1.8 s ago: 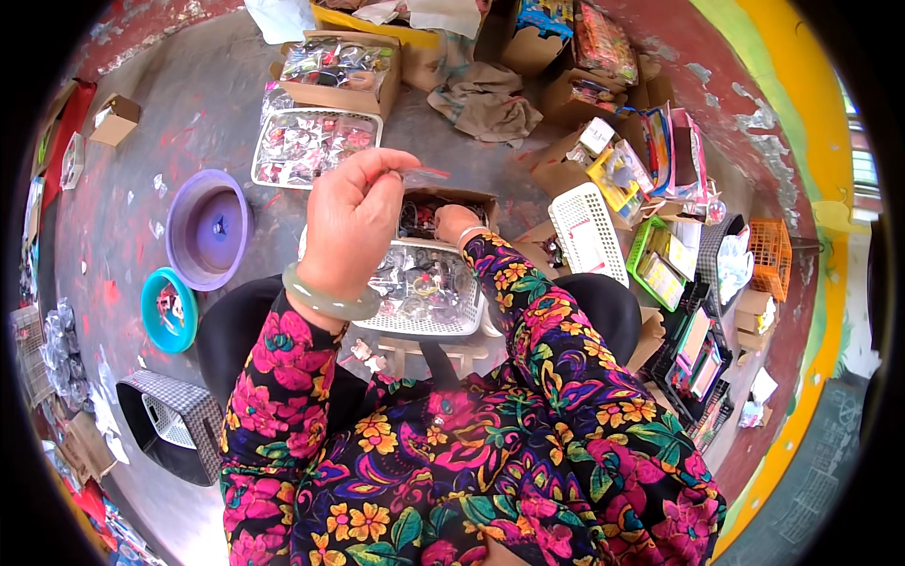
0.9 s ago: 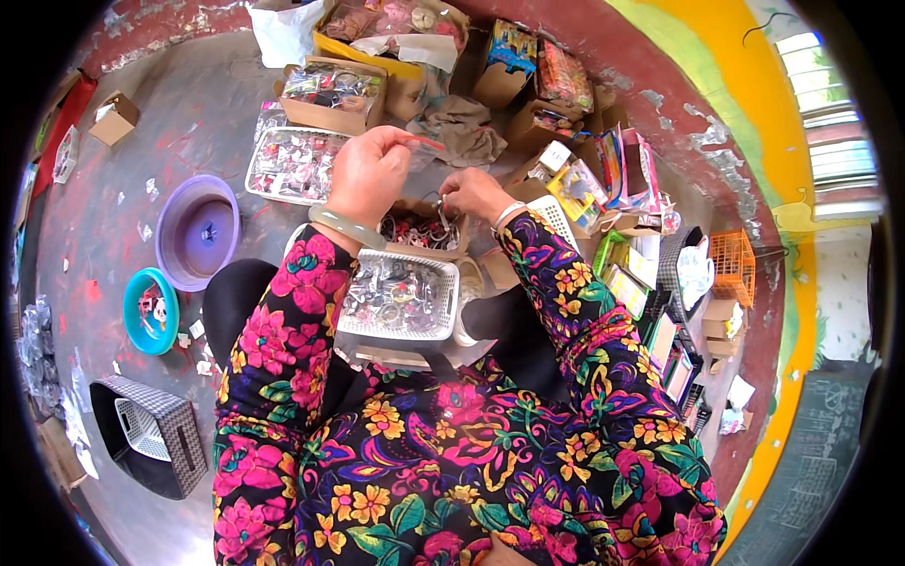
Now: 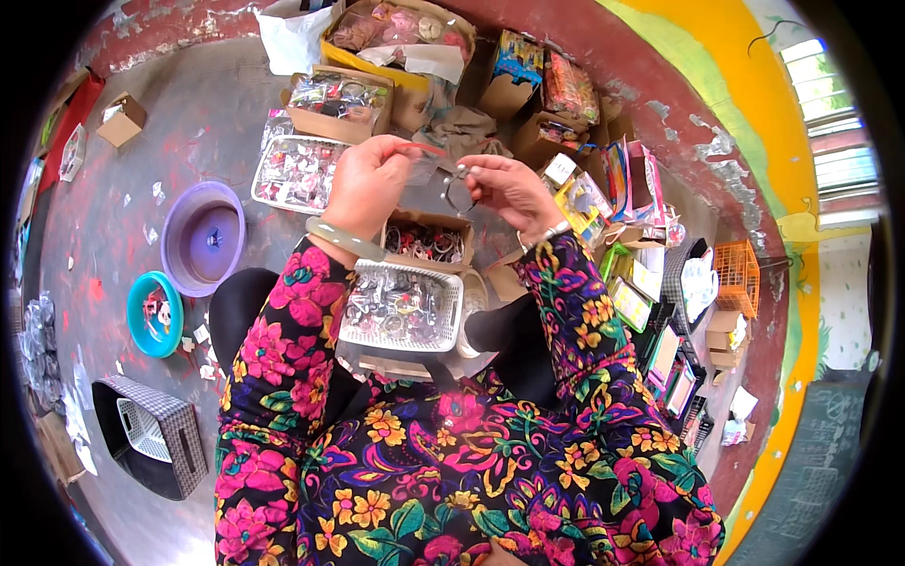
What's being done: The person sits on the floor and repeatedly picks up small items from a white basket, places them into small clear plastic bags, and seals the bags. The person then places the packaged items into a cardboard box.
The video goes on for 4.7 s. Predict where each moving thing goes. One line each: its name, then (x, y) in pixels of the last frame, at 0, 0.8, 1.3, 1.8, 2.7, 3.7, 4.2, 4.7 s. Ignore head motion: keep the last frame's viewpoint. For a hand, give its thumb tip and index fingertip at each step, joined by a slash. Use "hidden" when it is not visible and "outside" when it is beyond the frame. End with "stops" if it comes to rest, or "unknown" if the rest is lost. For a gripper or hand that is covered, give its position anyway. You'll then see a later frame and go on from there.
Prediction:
small clear plastic bag: (421, 170) (437, 198) (436, 199) (428, 208) (443, 224) (444, 211) stops
dark hair tie with pearl beads: (458, 191) (458, 167) (453, 160) (445, 179) (446, 220) (450, 210) (446, 211) (439, 214)
red peel-off strip: (427, 149) (425, 155) (419, 150) (414, 189) hidden (448, 185) (448, 181) (444, 174)
left hand: (400, 158)/(418, 154) (426, 171)/(445, 167) (418, 165)/(437, 160) (422, 195)/(427, 202) (435, 204)/(440, 207) (440, 181)/(452, 191) (437, 174)/(452, 183) (435, 173)/(452, 184)
right hand: (473, 172)/(461, 167) (469, 194)/(468, 142) (472, 179)/(469, 155) (485, 184)/(479, 173) (467, 205)/(457, 193) (473, 198)/(463, 181) (467, 203)/(462, 191) (459, 209)/(445, 189)

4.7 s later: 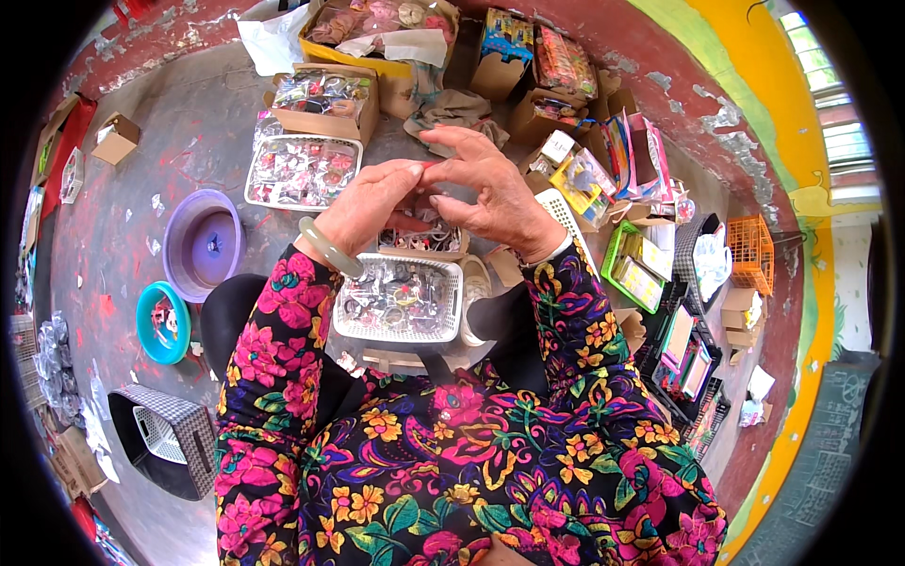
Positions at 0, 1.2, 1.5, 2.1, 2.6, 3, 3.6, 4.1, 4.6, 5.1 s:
small clear plastic bag: (421, 207) (443, 164) (447, 161) (429, 156) (425, 150) (404, 151) (424, 173) (430, 159) (433, 164) (419, 176)
dark hair tie with pearl beads: (423, 208) (436, 172) (443, 169) (423, 165) (423, 165) (408, 167) (424, 179) (431, 182) (435, 182) (421, 189)
red peel-off strip: (424, 166) (450, 122) (454, 117) (440, 126) (431, 118) (394, 116) (422, 139) (431, 128) (436, 128) (414, 134)
left hand: (414, 166)/(436, 175) (405, 154)/(417, 163) (417, 181)/(421, 182) (419, 174)/(424, 182) (419, 167)/(426, 171) (392, 139)/(406, 148) (406, 154)/(423, 158) (405, 156)/(414, 157) (404, 154)/(420, 151) (390, 142)/(407, 139)
right hand: (443, 201)/(425, 182) (461, 143)/(443, 149) (466, 139)/(448, 144) (448, 150)/(437, 153) (451, 150)/(442, 157) (438, 163)/(433, 169) (438, 157)/(434, 161) (439, 158)/(434, 162) (446, 152)/(438, 151) (441, 154)/(432, 157)

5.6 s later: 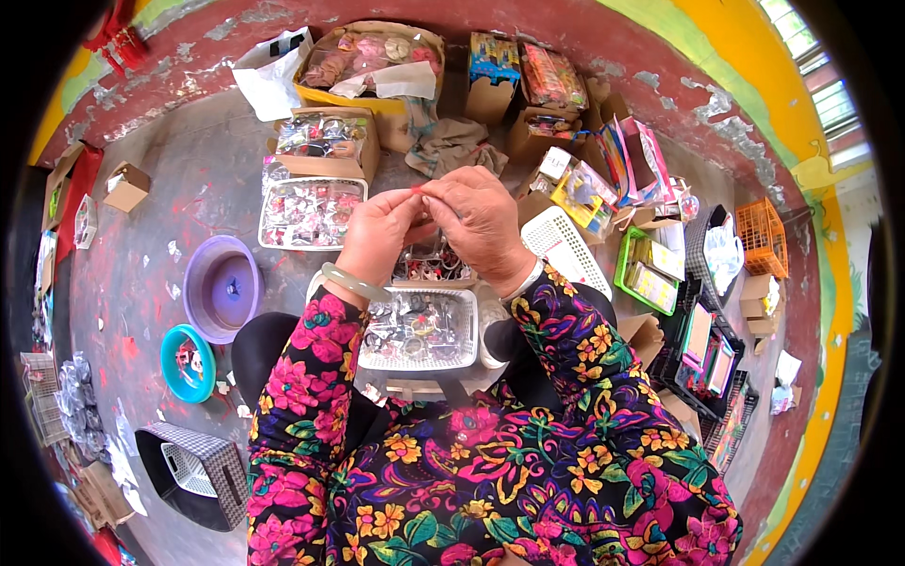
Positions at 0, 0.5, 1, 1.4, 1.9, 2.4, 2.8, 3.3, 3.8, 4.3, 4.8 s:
small clear plastic bag: (423, 224) (426, 229) (430, 229) (435, 240) (436, 241) (427, 248) (433, 255) (423, 254) stops
red peel-off strip: (417, 190) (434, 193) (450, 196) (462, 199) (594, 248) hidden hidden hidden hidden hidden hidden
left hand: (417, 197)/(431, 194) (424, 212)/(429, 208) (422, 213)/(429, 203) (424, 208)/(439, 204) (423, 203)/(439, 200) (417, 206)/(431, 205) (424, 213)/(437, 211) (415, 214)/(428, 213) stops
right hand: (435, 201)/(430, 191) (435, 211)/(433, 202) (440, 202)/(444, 202) (480, 192)/(474, 191) (616, 244)/(613, 241) (613, 377)/(614, 378) (607, 399)/(604, 395) (602, 407)/(603, 408) (613, 391)/(600, 396) (619, 390)/(605, 392) (637, 373)/(618, 373)

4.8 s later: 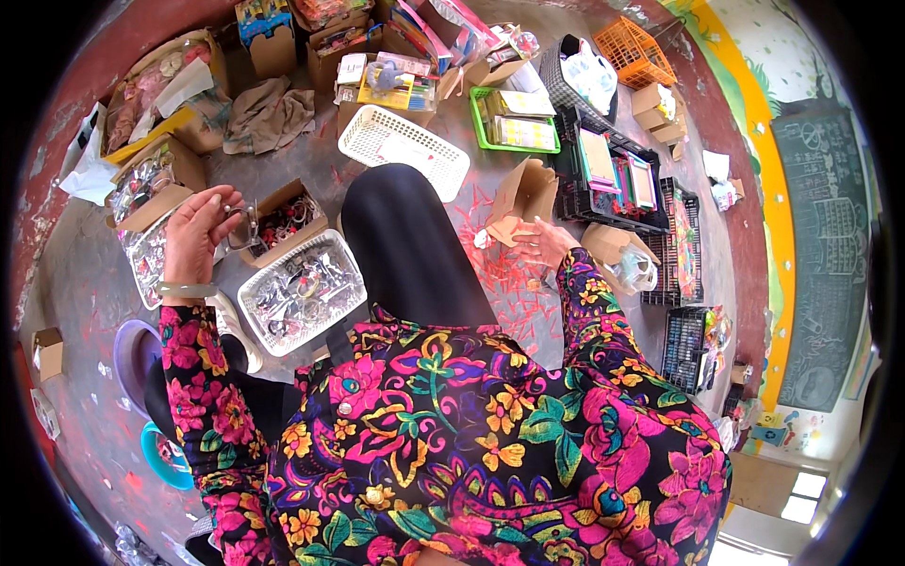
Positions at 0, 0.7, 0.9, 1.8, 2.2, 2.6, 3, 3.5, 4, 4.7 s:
small clear plastic bag: (239, 227) (237, 228) (243, 228) (224, 195) (225, 195) (227, 202) (230, 207) (234, 204) (235, 215) (220, 202)
dark hair tie with pearl beads: (241, 228) (239, 229) (244, 229) (227, 197) (226, 197) (231, 206) (234, 210) (237, 209) (235, 212) (222, 205)
right hand: (537, 218)/(519, 227) (527, 233)/(513, 237) (534, 186)/(510, 193) (211, 168)/(211, 171) (222, 156)/(220, 162) (221, 165)/(217, 166) (220, 174)/(215, 176) (224, 173)/(217, 172) (237, 175)/(219, 185) (224, 151)/(214, 151)

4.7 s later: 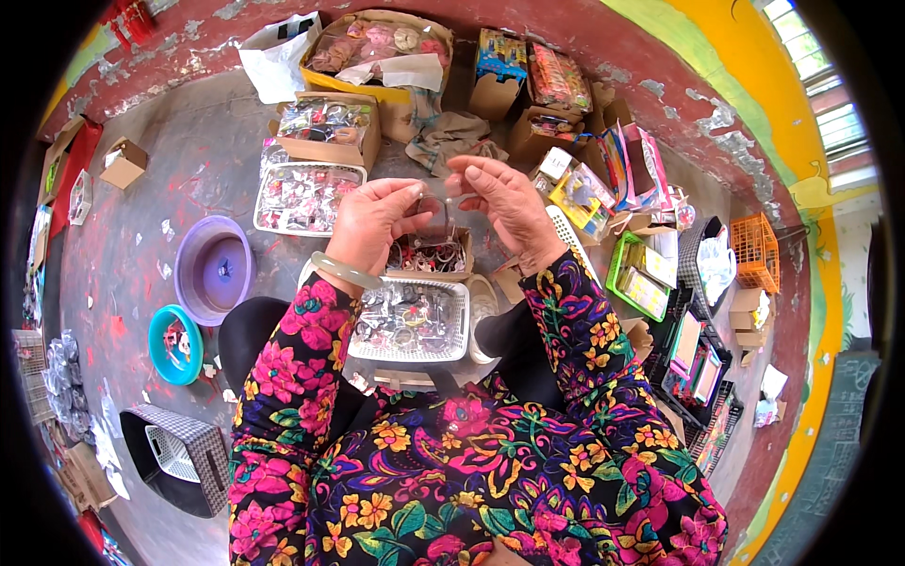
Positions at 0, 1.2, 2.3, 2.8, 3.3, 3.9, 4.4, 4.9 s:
small clear plastic bag: (434, 212) (451, 210) (449, 226) stops
dark hair tie with pearl beads: (434, 216) (451, 211) (449, 232) (453, 225) stops
left hand: (410, 187)/(423, 186) (425, 187)/(436, 173) (424, 201)/(429, 206) (431, 200)/(434, 204) (422, 195)/(429, 197) stops
right hand: (469, 177)/(453, 166) (469, 180)/(467, 180) (466, 192)/(460, 192) (473, 181)/(467, 182) (497, 161)/(474, 179) (472, 180)/(463, 186) (473, 184)/(464, 184) (489, 167)/(471, 179)

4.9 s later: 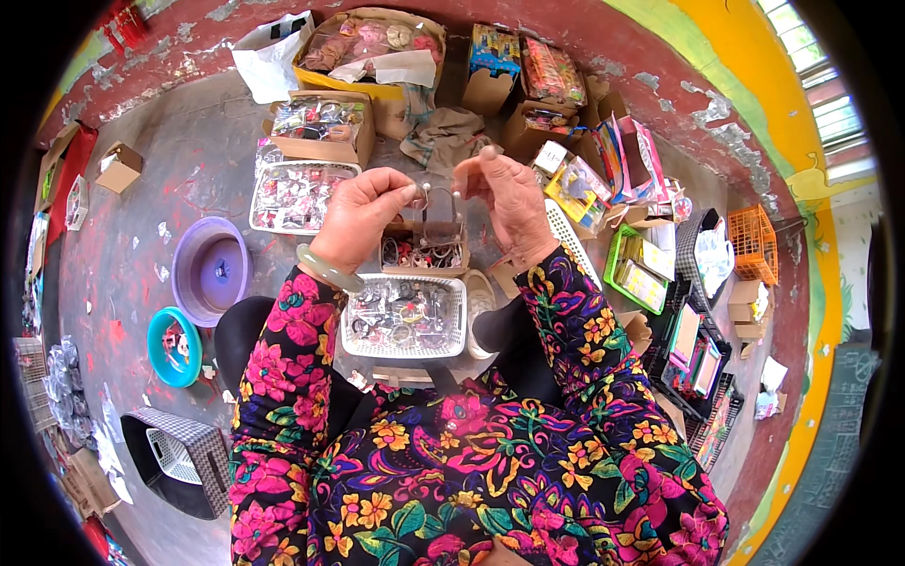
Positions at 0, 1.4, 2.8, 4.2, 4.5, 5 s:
small clear plastic bag: (438, 211) (397, 317) hidden hidden hidden hidden
dark hair tie with pearl beads: (440, 214) (397, 317) hidden hidden hidden hidden
purple hair tie with red ornament: hidden hidden hidden (438, 200) (419, 194) (435, 202)
left hand: (410, 187)/(420, 190) (317, 131)/(334, 132) (346, 165)/(363, 160) (411, 194)/(422, 182) (410, 191)/(409, 149) (422, 203)/(420, 174)
right hand: (478, 157)/(460, 169) (407, 320)/(400, 312) (438, 259)/(440, 254) (468, 201)/(445, 174) (484, 175)/(470, 152) (447, 191)/(442, 180)

